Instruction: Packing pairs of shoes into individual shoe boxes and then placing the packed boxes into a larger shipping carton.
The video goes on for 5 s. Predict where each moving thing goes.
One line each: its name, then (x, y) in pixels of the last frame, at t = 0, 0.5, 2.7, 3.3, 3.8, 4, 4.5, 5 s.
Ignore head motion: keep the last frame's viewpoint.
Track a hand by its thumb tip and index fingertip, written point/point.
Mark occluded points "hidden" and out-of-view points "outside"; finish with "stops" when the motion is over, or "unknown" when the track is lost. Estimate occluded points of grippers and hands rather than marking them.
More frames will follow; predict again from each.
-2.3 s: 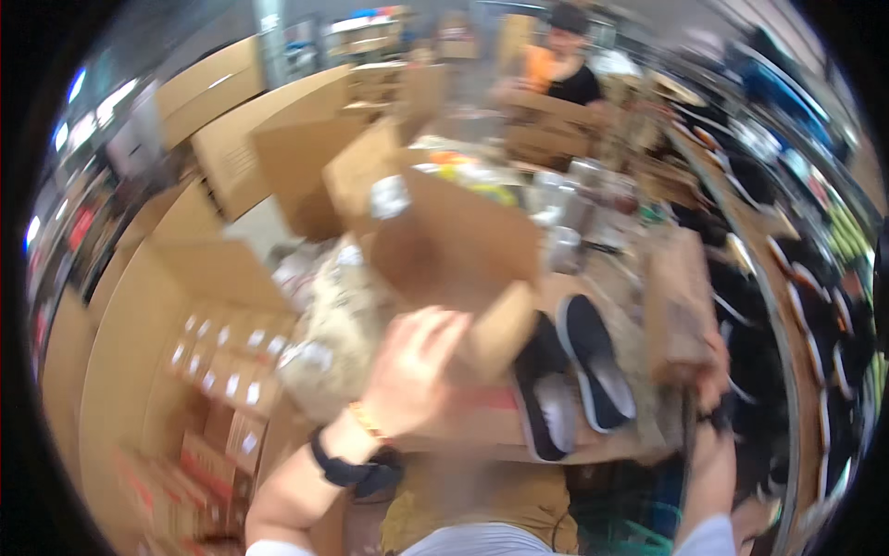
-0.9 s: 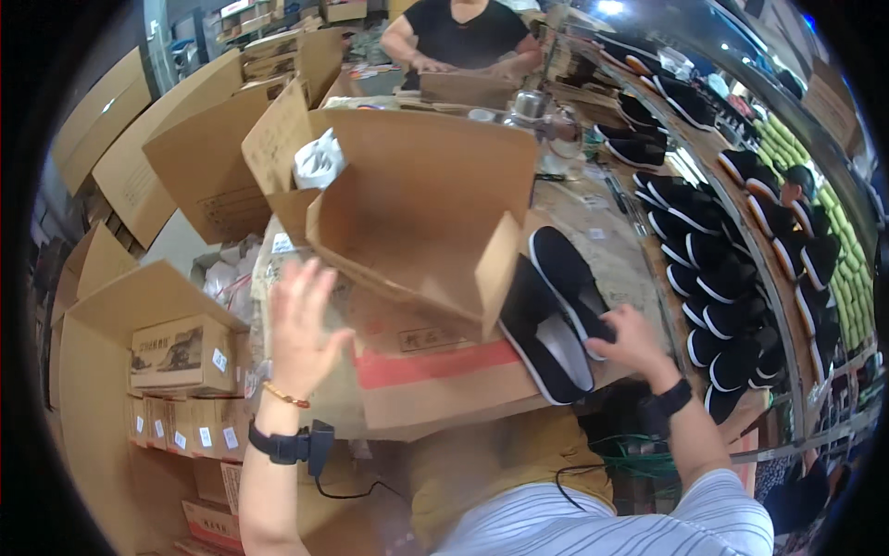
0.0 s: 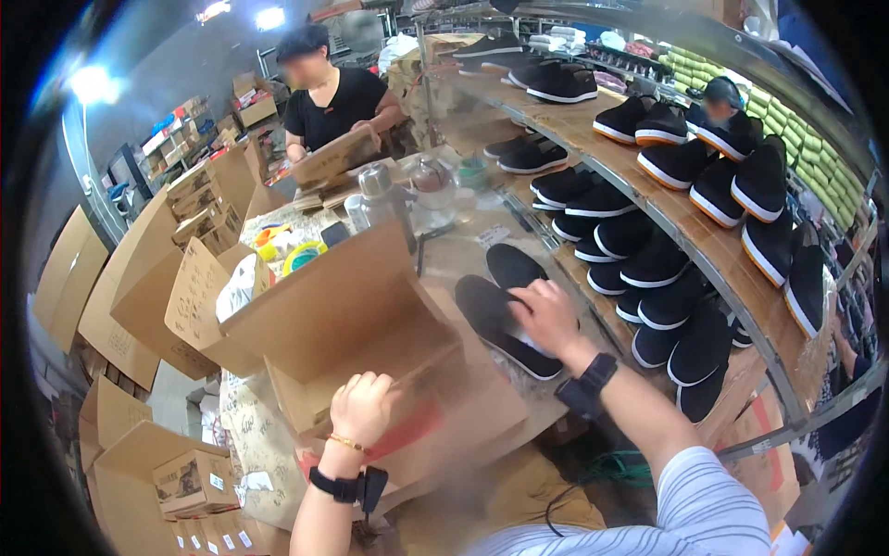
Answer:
brown shoe box with dark landscape print: (354, 341) (363, 327) (360, 347) (350, 342) (375, 366) stops
pair of black shoes with white-edged soles: (511, 309) (530, 291) stops
left hand: (399, 399)/(387, 387) (357, 428)/(326, 377) (326, 387)/(261, 361) (318, 383)/(262, 362) (327, 417)/(325, 382) (355, 432)/(343, 358) (355, 436)/(349, 385) (342, 433)/(317, 400)
right hand: (514, 306)/(516, 295) (455, 301)/(453, 269) (432, 302)/(431, 282) (418, 327)/(413, 324) (445, 326)/(415, 287) (455, 363)/(394, 323) (456, 355)/(450, 316) (463, 343)/(454, 323)

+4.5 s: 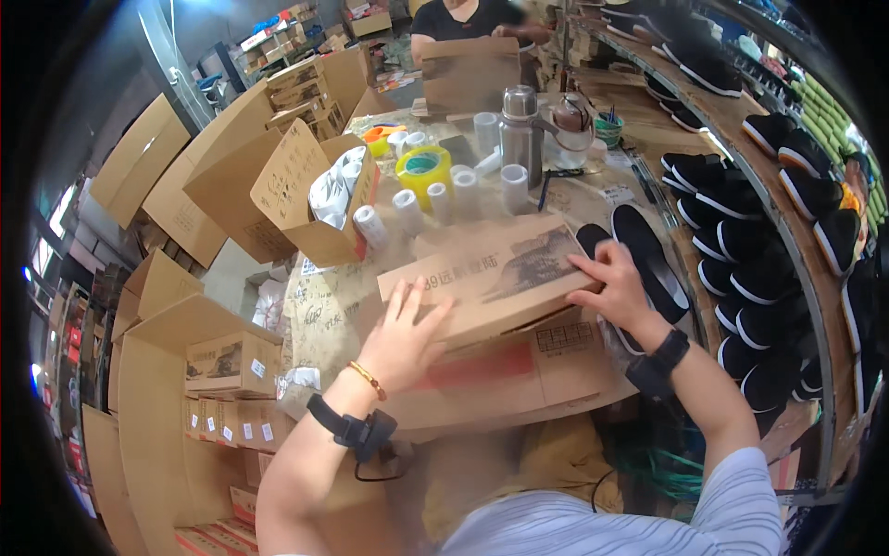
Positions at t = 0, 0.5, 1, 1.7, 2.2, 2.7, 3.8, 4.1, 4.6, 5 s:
brown shoe box with dark landscape print: (486, 282) (483, 283) (475, 299) (470, 309) (454, 358) (423, 361) (311, 394) (231, 414) (191, 354) (207, 351)
red-striped brown shoe box: (486, 370) (486, 370) (486, 370) (486, 370) (486, 370) (486, 370) (486, 370) (486, 370) (486, 370) (466, 331)
left hand: (437, 353)/(451, 297) (426, 346)/(411, 304) (373, 282)/(373, 269) (436, 326)/(418, 278) (441, 393)/(458, 323) (424, 399)/(419, 332) (316, 443)/(335, 381) (279, 472)/(295, 425) (187, 355)/(201, 345) (389, 431)/(365, 403)
right hand: (570, 298)/(575, 257) (581, 288)/(578, 265) (566, 231)/(557, 235) (529, 281)/(535, 245) (538, 386)/(502, 304) (541, 387)/(494, 307) (439, 370)/(392, 418) (336, 344)/(287, 353) (493, 396)/(468, 365) (573, 411)/(597, 351)

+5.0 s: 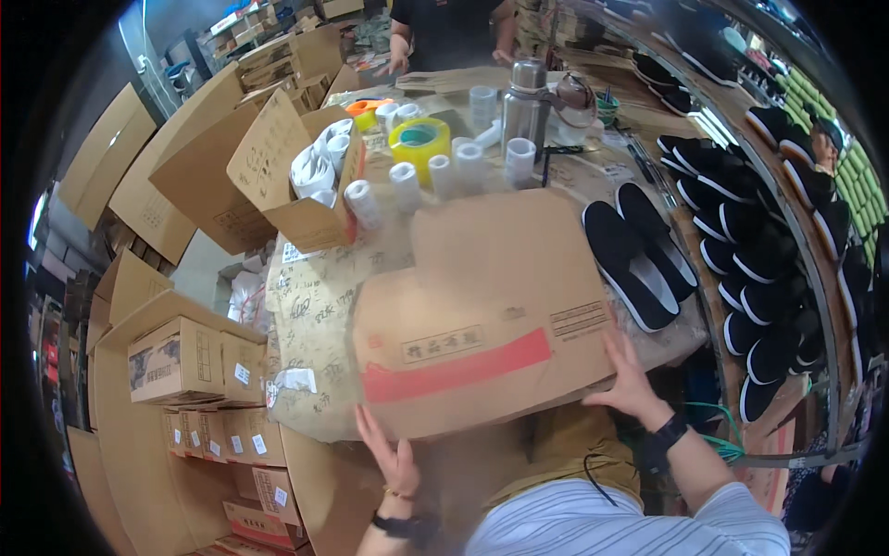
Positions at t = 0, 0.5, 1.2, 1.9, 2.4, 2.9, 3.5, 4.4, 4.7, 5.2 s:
pair of black shoes with white-edged soles: (639, 257) (639, 257) (639, 257) (639, 257) (624, 251) (682, 265) (623, 311) (498, 317) hidden hidden
red-striped brown shoe box: (479, 320) (493, 306) (479, 276) (502, 295) (508, 305) (499, 272) (468, 280) (482, 279) (483, 286) (486, 286)
left hand: (396, 435)/(366, 407) (336, 380)/(284, 350) (343, 239)/(348, 224) (392, 303)/(374, 242) (450, 315)/(441, 268) (493, 330)/(493, 290) (464, 324)/(469, 312) (366, 304)/(339, 288) (441, 348)/(433, 267) (463, 334)/(408, 273)
right hand: (586, 395)/(606, 333) (592, 366)/(624, 316) (515, 252)/(511, 250) (555, 270)/(563, 211) (638, 268)/(644, 268) (669, 300)/(655, 292) (631, 299)/(594, 304) (573, 218)/(562, 206) (557, 302)/(510, 240) (611, 222)/(596, 196)

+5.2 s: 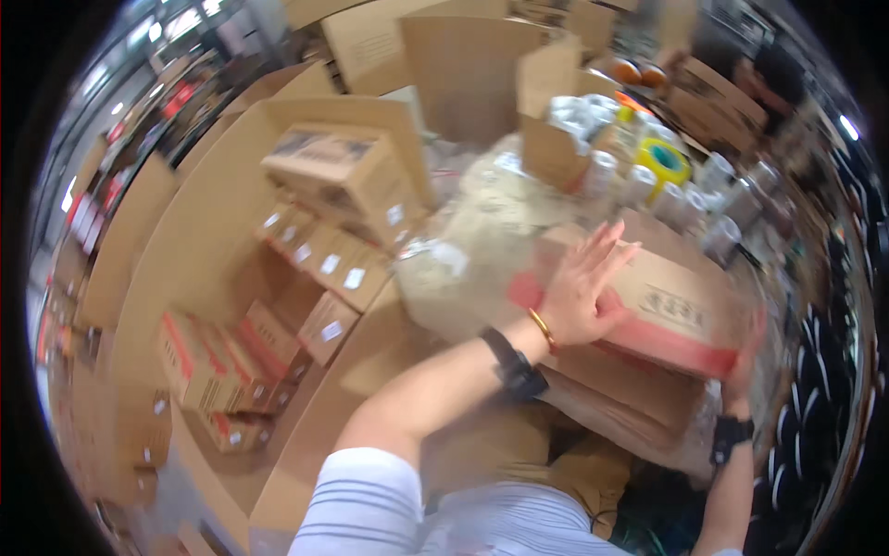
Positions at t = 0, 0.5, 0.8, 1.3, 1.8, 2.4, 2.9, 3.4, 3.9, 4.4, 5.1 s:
red-striped brown shoe box: (653, 306) (295, 257) (262, 285) (293, 294) (293, 294) (293, 294) (293, 294) hidden hidden hidden hidden
red-striped brown shoe box: (618, 368) (618, 368) (618, 368) (618, 368) (618, 368) (618, 368) (618, 368) (618, 368) (632, 311) (661, 318) (651, 323)
red-striped brown shoe box: (274, 341) (274, 341) (274, 341) (271, 332) (290, 335) (281, 329) (317, 258) (320, 235) (347, 243) stops
left hand: (628, 322)/(632, 248) (250, 358)/(202, 249) (272, 320)/(245, 256) (281, 326)/(275, 320) (312, 347)/(294, 375) (269, 347)/(283, 346) (293, 321)/(259, 300) (346, 288)/(320, 249) (529, 335)/(519, 291) (491, 295)/(475, 252) (494, 281)/(488, 266)
right hand: (758, 333)/(760, 307) (663, 315)/(655, 284) (636, 330)/(632, 306) (648, 330)/(651, 307) (654, 331)/(659, 307) (641, 337)/(648, 313) (619, 338)/(626, 315) (612, 334)/(620, 315) (653, 420)/(683, 398) (656, 421)/(694, 396) (642, 417)/(675, 396)

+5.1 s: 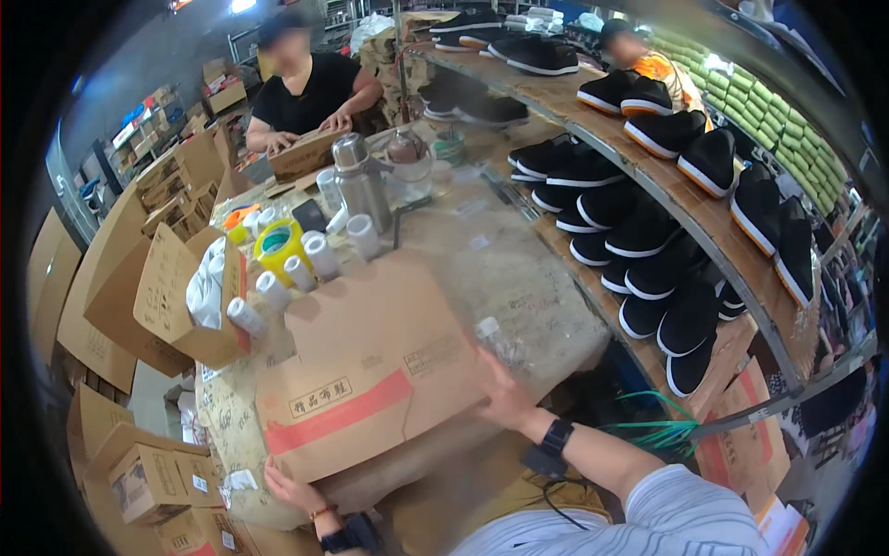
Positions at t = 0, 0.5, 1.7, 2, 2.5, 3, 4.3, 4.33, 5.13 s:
red-striped brown shoe box: (368, 375) (335, 391) (356, 377) (349, 376) (376, 391) (353, 372) (351, 348) (349, 353) (371, 362)
pair of black shoes with white-edged soles: (569, 164) (569, 164) (569, 164) (569, 164) (554, 164) (557, 242) (347, 371) (343, 377) hidden
left hand: (278, 462)/(267, 456) (235, 489)/(194, 460) (296, 406)/(270, 361) (256, 419)/(228, 376) (343, 410)/(314, 371) (352, 428)/(348, 407) (385, 412)/(380, 396) (380, 409)/(375, 393) (307, 419)/(299, 379)
right hand: (466, 414)/(464, 376) (461, 409)/(465, 353) (418, 331)/(391, 286) (441, 256)/(439, 247) (555, 157)/(571, 159) (563, 257)/(538, 255) (435, 295)/(431, 283) (431, 307)/(423, 289) (443, 360)/(395, 310)

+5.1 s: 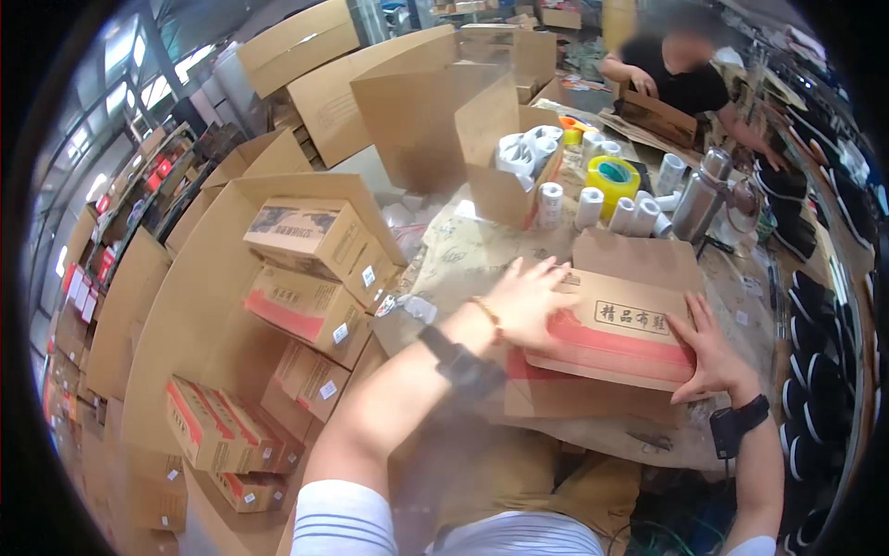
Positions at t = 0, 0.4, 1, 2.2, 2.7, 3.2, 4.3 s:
red-striped brown shoe box: (618, 327) (606, 323) (442, 348) (259, 407) hidden hidden hidden
red-striped brown shoe box: (597, 393) (597, 393) (597, 393) (626, 325) (602, 332) (632, 350) (632, 325)
left hand: (546, 322)/(576, 290) (583, 374)/(609, 300) (328, 440)/(331, 392) (347, 450)/(336, 425) (493, 371)/(472, 328) (542, 313)/(513, 269) (573, 301)/(578, 250)
right hand: (676, 375)/(681, 311) (666, 379)/(674, 318) (671, 334)/(672, 287) (706, 358)/(720, 338) (642, 427)/(679, 402) (716, 415)/(725, 417) (694, 315)/(713, 283)

